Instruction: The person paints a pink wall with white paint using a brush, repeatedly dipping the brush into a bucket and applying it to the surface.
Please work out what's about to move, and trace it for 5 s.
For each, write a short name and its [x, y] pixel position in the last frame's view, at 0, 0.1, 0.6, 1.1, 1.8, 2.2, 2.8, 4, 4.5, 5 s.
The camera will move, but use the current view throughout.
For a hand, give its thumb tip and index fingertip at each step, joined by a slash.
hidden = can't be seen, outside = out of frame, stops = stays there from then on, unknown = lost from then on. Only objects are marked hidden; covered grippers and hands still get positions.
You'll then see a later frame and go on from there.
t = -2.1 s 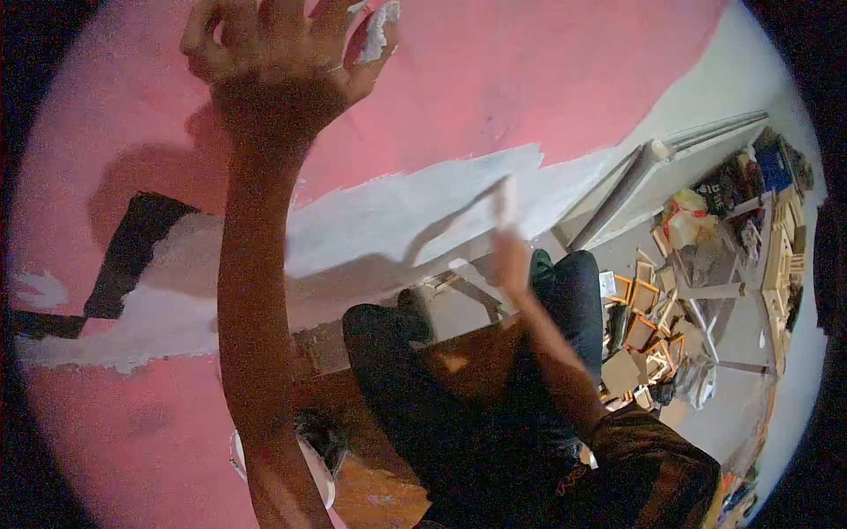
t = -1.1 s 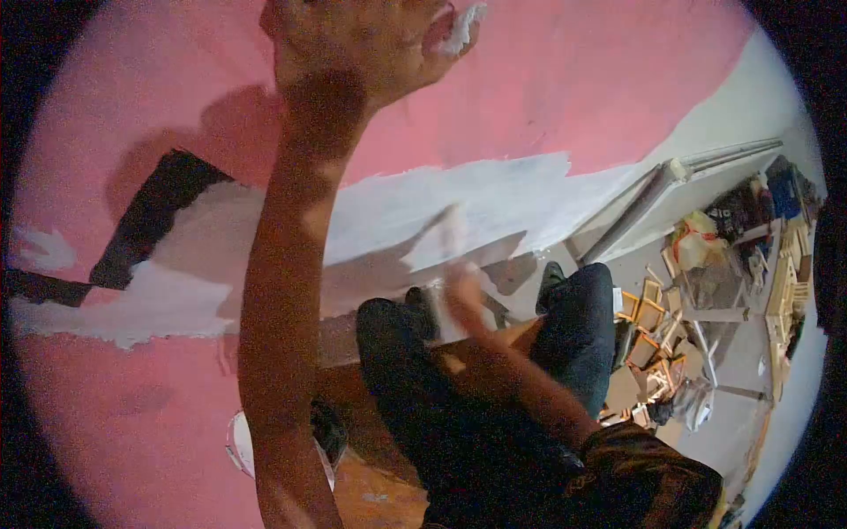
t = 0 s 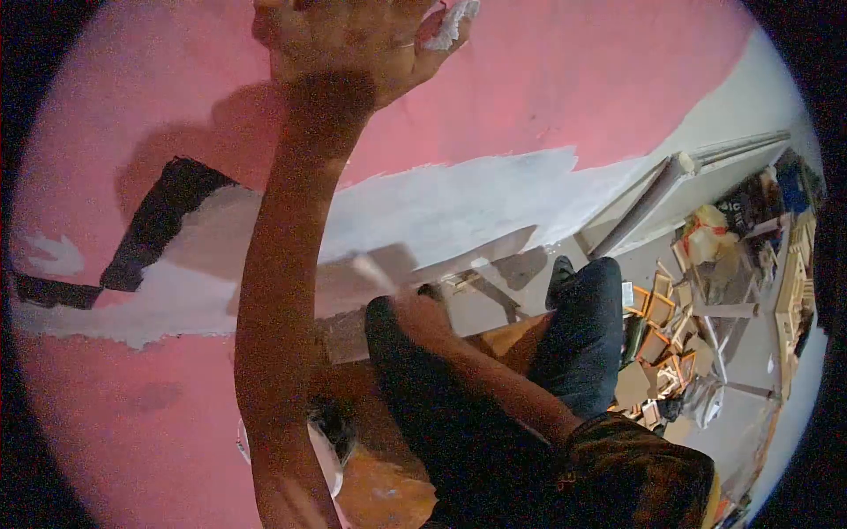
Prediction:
white paint brush: [380, 278] [364, 295] [581, 223] [421, 248] [372, 277] [602, 217] [373, 286] [348, 346] [364, 331] [360, 331]
black paint bucket: [326, 447] [326, 447] [326, 447] [326, 447] [326, 447] [326, 447] [326, 447] [279, 463] [297, 443] [311, 457]
left hand: outside outside outside outside outside outside [449, 73]/[441, 6] [286, 500]/[283, 498] [298, 486]/[294, 477] [387, 486]/[365, 484]
right hand: [396, 304]/[406, 297] [384, 316]/[391, 312] [572, 240]/[574, 243] [439, 272]/[443, 266] [407, 303]/[411, 291] [595, 238]/[598, 241] [408, 289]/[413, 283] [370, 368]/[375, 361] [379, 357]/[380, 348] [370, 352]/[380, 342]

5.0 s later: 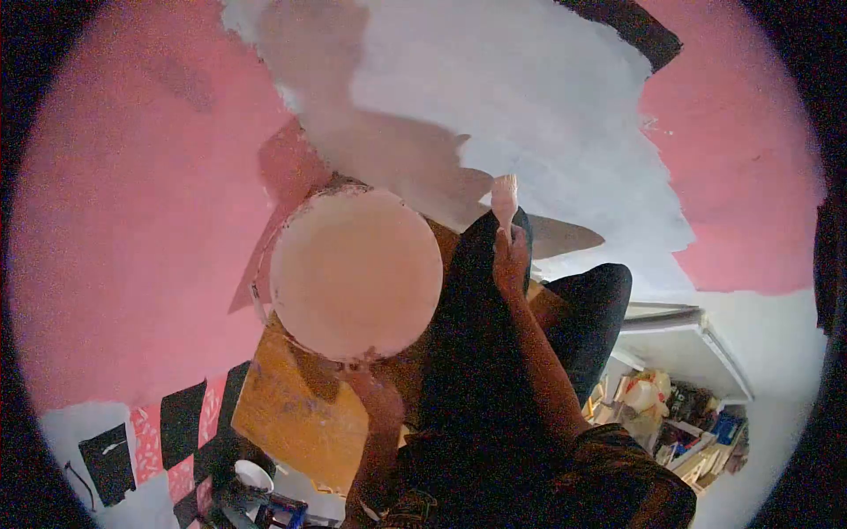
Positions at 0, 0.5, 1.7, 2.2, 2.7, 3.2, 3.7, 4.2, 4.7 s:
white paint brush: [506, 206] [493, 197] hidden [406, 282] [365, 265] [372, 254] [394, 282] [388, 301] [397, 287]
black paint bucket: [355, 274] [370, 274] [399, 281] [382, 275] [335, 266] [324, 270] [344, 269] [362, 269] [371, 271]
left hand: [378, 367]/[360, 348] [244, 309]/[239, 291] [321, 226]/[318, 215] [282, 257]/[280, 245] [282, 250]/[278, 245] [286, 250]/[280, 245] [281, 247]/[275, 245] stops
right hand: [502, 229]/[505, 229] [512, 238]/[511, 234] [402, 319]/[402, 304] [409, 293]/[405, 283] [361, 272]/[369, 263] [365, 260]/[373, 253] [401, 281]/[390, 268] [369, 286]/[377, 284] [392, 273]/[390, 267]

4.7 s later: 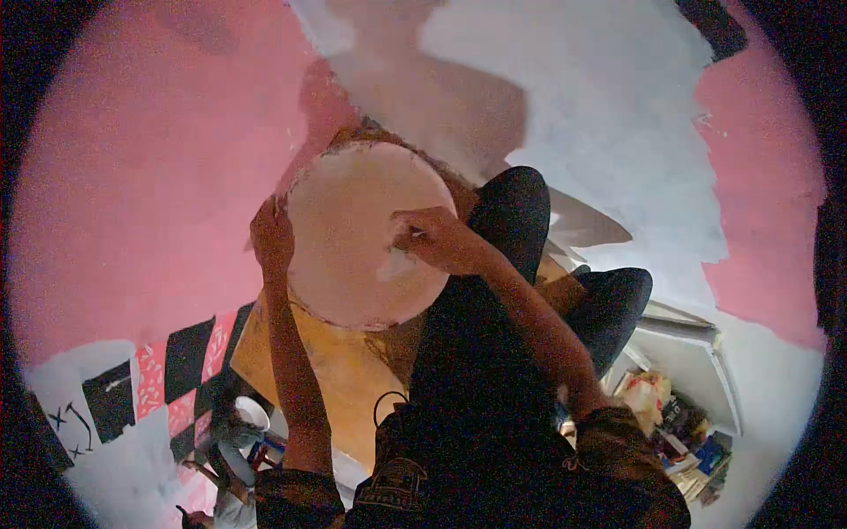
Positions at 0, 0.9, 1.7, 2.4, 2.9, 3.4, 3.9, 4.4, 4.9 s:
white paint brush: [396, 258] [413, 272] [415, 288] [415, 283] [413, 288] [403, 282] [478, 295] [669, 291] [698, 314]
black paint bucket: [371, 235] [351, 246] [355, 245] [353, 243] [351, 243] [361, 244] [340, 237] [380, 253] [380, 253]
left hand: [281, 203]/[274, 200] [274, 208]/[276, 217] [276, 206]/[279, 212] [275, 204]/[277, 210] [272, 206]/[276, 213] [289, 212]/[287, 200] [274, 212]/[257, 193] [479, 107]/[454, 74] [779, 285]/[787, 284]
right hand: [392, 242]/[391, 234] [460, 324]/[457, 293] [453, 335]/[444, 306] [442, 330]/[444, 301] [451, 338]/[444, 306] [441, 329]/[436, 300] [502, 332]/[481, 310] [649, 315]/[646, 304] [689, 333]/[680, 323]

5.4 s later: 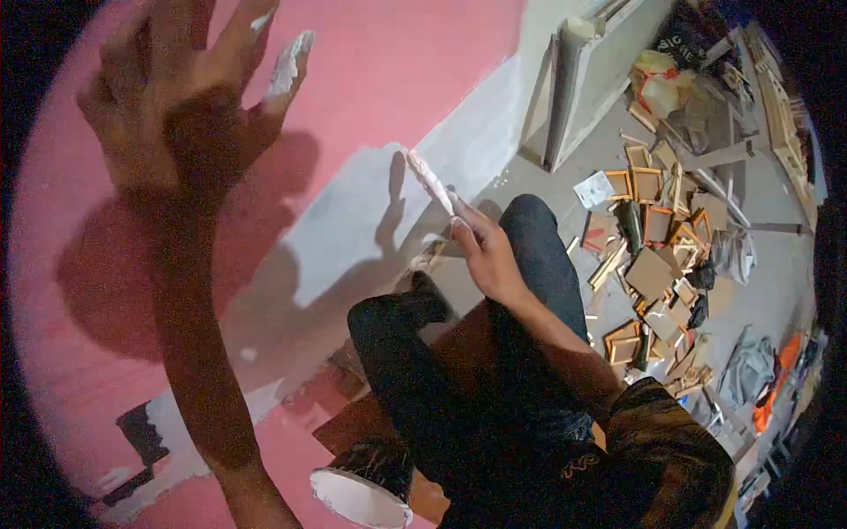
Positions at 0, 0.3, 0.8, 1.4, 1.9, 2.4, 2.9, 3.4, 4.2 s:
white paint brush: [434, 186] [410, 178] [379, 177] [412, 178] [427, 177] [390, 215] [430, 181] [406, 168] [444, 184]
left hand: [289, 37]/outside [246, 48]/outside [301, 33]/outside [264, 53]/outside [257, 50]/outside [252, 54]/outside [289, 36]/[241, 25] [259, 52]/outside [251, 52]/[235, 5]
right hand: [457, 225]/[453, 199] [426, 232]/[427, 196] [403, 228]/[403, 198] [412, 229]/[416, 202] [421, 226]/[423, 210] [406, 249]/[407, 227] [437, 226]/[437, 204] [417, 205]/[418, 183] [468, 220]/[462, 230]

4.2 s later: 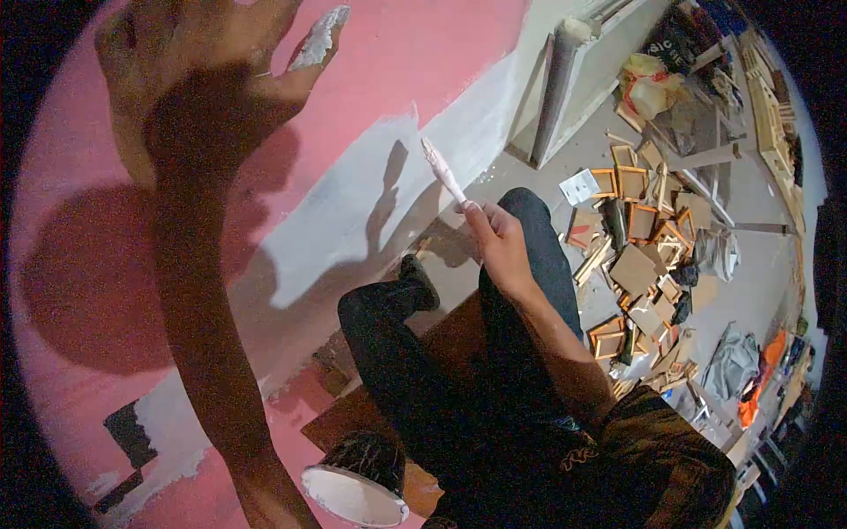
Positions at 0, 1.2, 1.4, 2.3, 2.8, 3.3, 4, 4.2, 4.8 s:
white paint brush: [445, 173] [432, 157] [384, 188] [438, 145] [405, 142] [356, 217] [348, 302] [390, 347] [352, 447]
left hand: [278, 18]/outside [284, 29]/outside [285, 19]/outside [241, 27]/outside [291, 21]/outside [311, 22]/outside [321, 17]/outside [302, 37]/outside outside
right hand: [469, 209]/[461, 219] [424, 200]/[421, 186] [404, 218]/[405, 191] [439, 189]/[452, 158] [404, 198]/[409, 174] [362, 263]/[365, 237] [374, 322]/[377, 306] [414, 370]/[418, 349] [381, 457]/[381, 444]

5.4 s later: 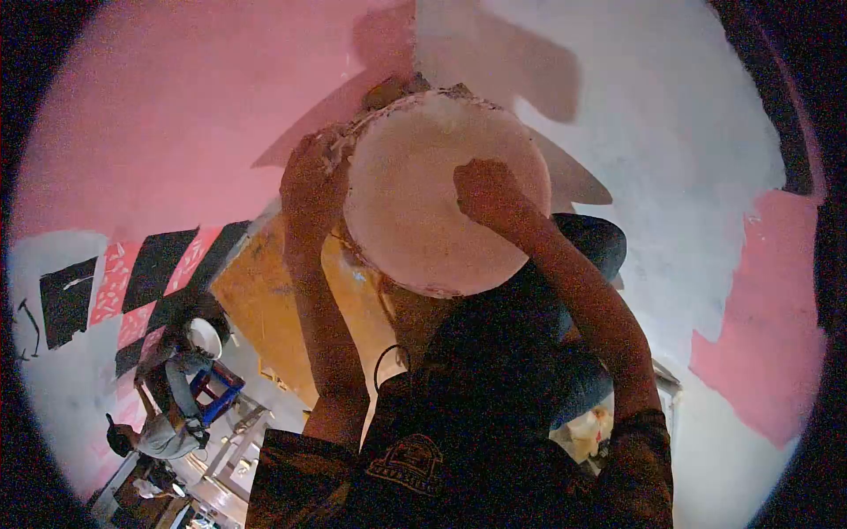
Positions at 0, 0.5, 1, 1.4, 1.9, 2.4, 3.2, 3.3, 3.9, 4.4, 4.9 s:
white paint brush: [564, 247] [471, 189] [529, 233] [532, 236] [512, 268] [521, 222] [691, 363] [685, 367] [694, 344] [692, 341] [693, 352]
black paint bucket: [443, 194] [442, 193] [454, 194] [451, 194] [450, 194] [447, 192] [470, 227] stops
left hand: [345, 150]/[338, 135] [371, 137]/[358, 114] [399, 140]/[376, 109] [411, 144]/[394, 109] [414, 142]/[396, 107] [408, 139]/[399, 110] [738, 349]/[752, 339] [747, 372]/[757, 371] [762, 359]/[770, 380] [759, 364]/[769, 382] unknown
right hand: [463, 198]/[469, 187] [481, 187]/[497, 181] [552, 263]/[548, 257] [546, 270]/[545, 261] [529, 266]/[525, 259] [551, 247]/[547, 233] [675, 377]/[680, 365] [670, 380]/[676, 371] [685, 348]/[684, 347] [684, 348]/[684, 345] [684, 354]/[683, 353]

